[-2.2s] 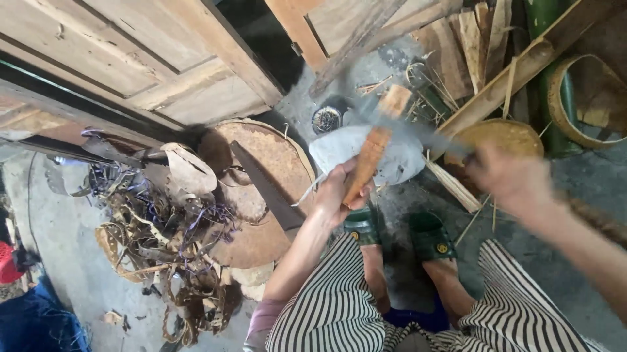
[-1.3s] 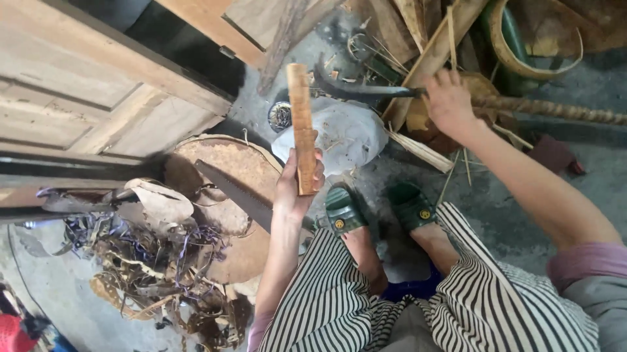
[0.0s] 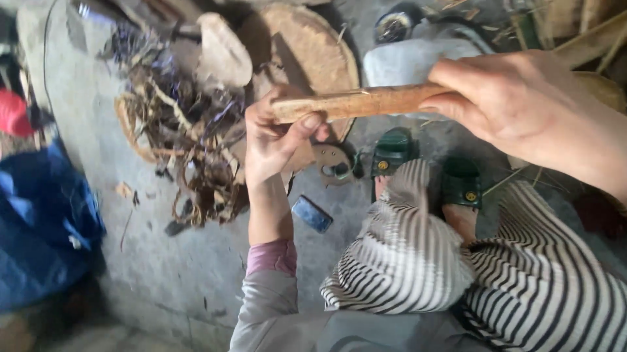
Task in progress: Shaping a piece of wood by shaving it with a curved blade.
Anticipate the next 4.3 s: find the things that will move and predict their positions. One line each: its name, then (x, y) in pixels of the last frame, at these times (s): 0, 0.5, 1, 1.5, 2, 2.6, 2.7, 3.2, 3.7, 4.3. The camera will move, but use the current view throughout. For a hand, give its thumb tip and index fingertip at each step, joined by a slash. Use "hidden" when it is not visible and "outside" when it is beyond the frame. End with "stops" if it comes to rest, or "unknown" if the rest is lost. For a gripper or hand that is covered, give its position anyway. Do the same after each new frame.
flat wooden stick: (362, 103) (397, 116) (457, 45) (458, 9) (438, 20) (448, 28) (448, 40) (449, 41) (449, 52) (447, 48)
curved sickle with long wooden handle: hidden hidden (508, 73) (523, 73) (466, 107) (478, 101) (506, 74) (477, 110) (523, 59) (483, 99)
left hand: (316, 117)/(317, 107) (354, 141)/(357, 129) (414, 67)/(430, 80) (438, 48)/(447, 35) (420, 39)/(426, 40) (427, 55)/(437, 55) (429, 57)/(438, 59) (432, 68)/(432, 71) (434, 62)/(441, 65) (428, 63)/(437, 61)
right hand: (432, 108)/(447, 96) (429, 103)/(446, 85) (524, 94)/(538, 92) (529, 94)/(534, 79) (493, 126)/(497, 100) (511, 114)/(510, 104) (527, 101)/(532, 86) (515, 121)/(512, 115) (546, 90)/(546, 87) (522, 102)/(522, 104)

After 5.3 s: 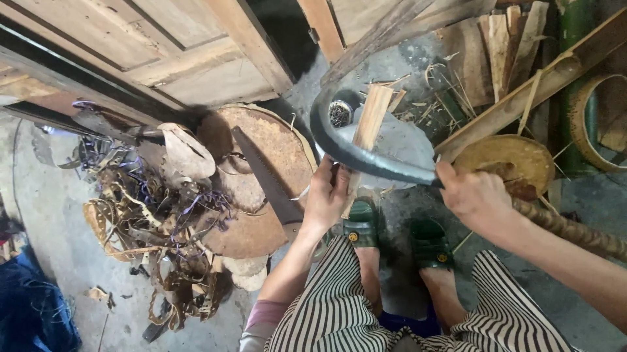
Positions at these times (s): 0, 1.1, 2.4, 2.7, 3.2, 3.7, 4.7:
flat wooden stick: (364, 142) (369, 140) (365, 141) (364, 142) (363, 155) (369, 147) (374, 155)
curved sickle with long wooden handle: (414, 175) (409, 191) (408, 197) (410, 188) (451, 139) (473, 116) (447, 119)
left hand: (345, 167)/(349, 165) (354, 158)/(358, 167) (352, 168)/(351, 152) (351, 162)/(361, 162) (352, 161)/(372, 165) (365, 170)/(382, 151) (357, 187)/(371, 184)
right hand: (448, 180)/(450, 173) (441, 201)/(442, 196) (437, 207)/(437, 195) (444, 200)/(438, 191) (473, 157)/(476, 160) (477, 143)/(468, 138) (455, 146)/(458, 138)

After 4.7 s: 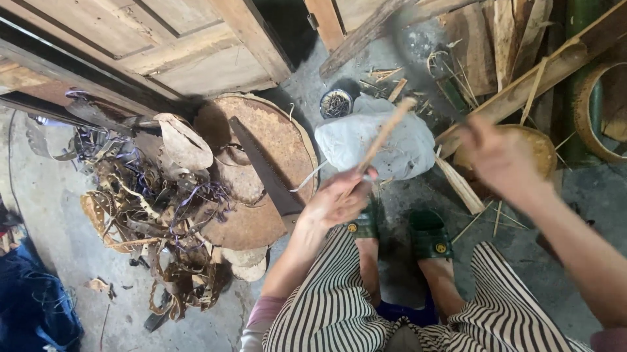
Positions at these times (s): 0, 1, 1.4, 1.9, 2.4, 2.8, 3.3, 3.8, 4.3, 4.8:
flat wooden stick: (376, 147) (368, 143) (367, 149) (361, 138) (360, 143) (364, 139) (326, 125) (384, 184) (405, 183) (382, 172)
curved sickle with long wooden handle: (451, 110) (405, 175) (451, 118) (400, 187) (415, 150) (400, 171) (452, 118) (453, 134) (472, 123) (423, 160)
left hand: (358, 179)/(372, 176) (352, 149)/(378, 159) (343, 153)/(372, 156) (347, 161)/(360, 152) (353, 150)/(353, 172) (353, 149)/(357, 173) (342, 147)/(345, 146) (396, 184)/(394, 170) (379, 160)/(399, 140) (386, 172)/(394, 147)
right hand: (459, 137)/(462, 129) (424, 187)/(425, 171) (458, 133)/(460, 134) (419, 196)/(419, 174) (432, 172)/(430, 147) (419, 180)/(416, 161) (455, 138)/(452, 137) (435, 150)/(440, 163) (446, 142)/(432, 139) (436, 175)/(420, 130)

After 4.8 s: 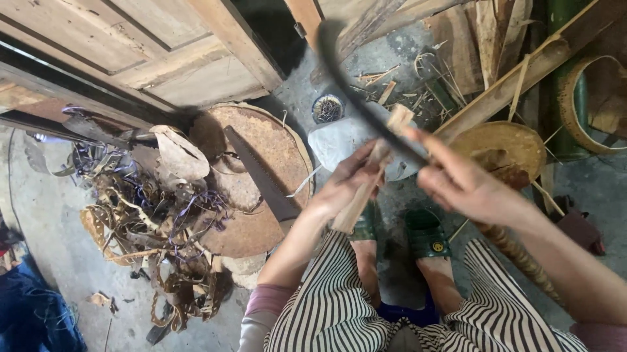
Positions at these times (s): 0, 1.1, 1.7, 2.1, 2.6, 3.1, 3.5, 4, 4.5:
flat wooden stick: (372, 169) (379, 155) (365, 169) (405, 160) (376, 160) (374, 168) (367, 171) (366, 167) (353, 178)
curved sickle with long wooden handle: (409, 154) (414, 167) (398, 164) (411, 161) (455, 140) (398, 168) (408, 157) (416, 156) (414, 146)
left hand: (376, 168)/(383, 143) (390, 156)/(401, 153) (369, 179)/(382, 165) (403, 190)/(414, 157) (373, 162)/(383, 135) (373, 167)/(387, 160) (367, 167)/(383, 151) (357, 159)/(378, 156) (349, 167)/(370, 158)
right hand: (423, 169)/(406, 125) (417, 185)/(429, 126) (405, 183)/(401, 144) (412, 175)/(413, 141) (463, 163)/(478, 106) (401, 188)/(410, 131) (408, 178)/(420, 126) (409, 167)/(431, 104) (406, 172)/(435, 109)

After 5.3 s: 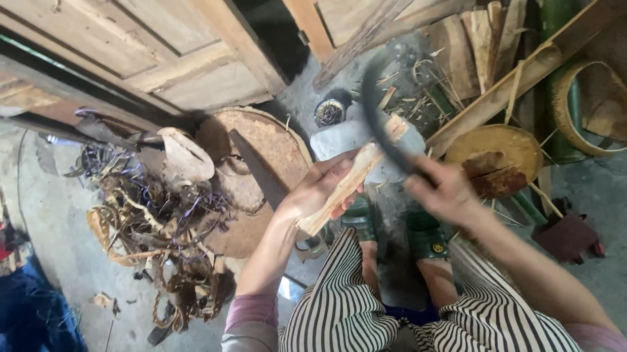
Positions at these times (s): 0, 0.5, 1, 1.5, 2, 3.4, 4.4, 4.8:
flat wooden stick: (354, 176) (354, 175) (345, 175) (342, 178) (347, 175) (370, 132) (380, 133) (371, 146)
curved sickle with long wooden handle: (404, 162) (392, 183) (399, 173) (414, 155) (396, 174) (425, 145) (387, 176) (411, 145)
left hand: (344, 166)/(367, 159) (343, 168)/(365, 158) (337, 162)/(361, 163) (335, 171)/(358, 161) (344, 159)/(361, 176) (362, 140)/(356, 128) (365, 169)/(367, 173) (353, 178)/(369, 155)
right hand: (401, 184)/(400, 168) (403, 193)/(401, 169) (402, 191)/(399, 170) (407, 181)/(406, 162) (393, 198)/(388, 178) (438, 158)/(421, 124) (384, 189)/(392, 169) (405, 169)/(410, 158)

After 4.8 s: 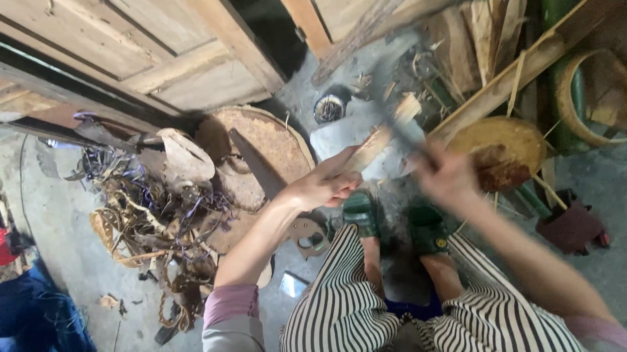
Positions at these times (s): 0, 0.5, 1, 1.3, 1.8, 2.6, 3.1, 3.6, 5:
flat wooden stick: (371, 147) (372, 153) (373, 143) (371, 142) (376, 144) (385, 136) (369, 149) (365, 165) (347, 158)
curved sickle with long wooden handle: (411, 145) (399, 165) (387, 182) (385, 183) (392, 178) (405, 157) (381, 171) (385, 161) (397, 155)
left hand: (354, 180)/(369, 156) (348, 190)/(369, 172) (351, 192)/(364, 178) (348, 195)/(357, 178) (350, 188)/(356, 190) (354, 154)/(374, 149) (349, 166)/(364, 157) (344, 184)/(357, 170) (341, 214)/(352, 177)
right hand: (406, 169)/(410, 157) (398, 177)/(404, 162) (385, 196)/(391, 178) (385, 197)/(390, 181) (392, 187)/(398, 171) (409, 173)/(411, 159) (402, 180)/(397, 166) (405, 175)/(402, 158) (407, 173)/(411, 153)

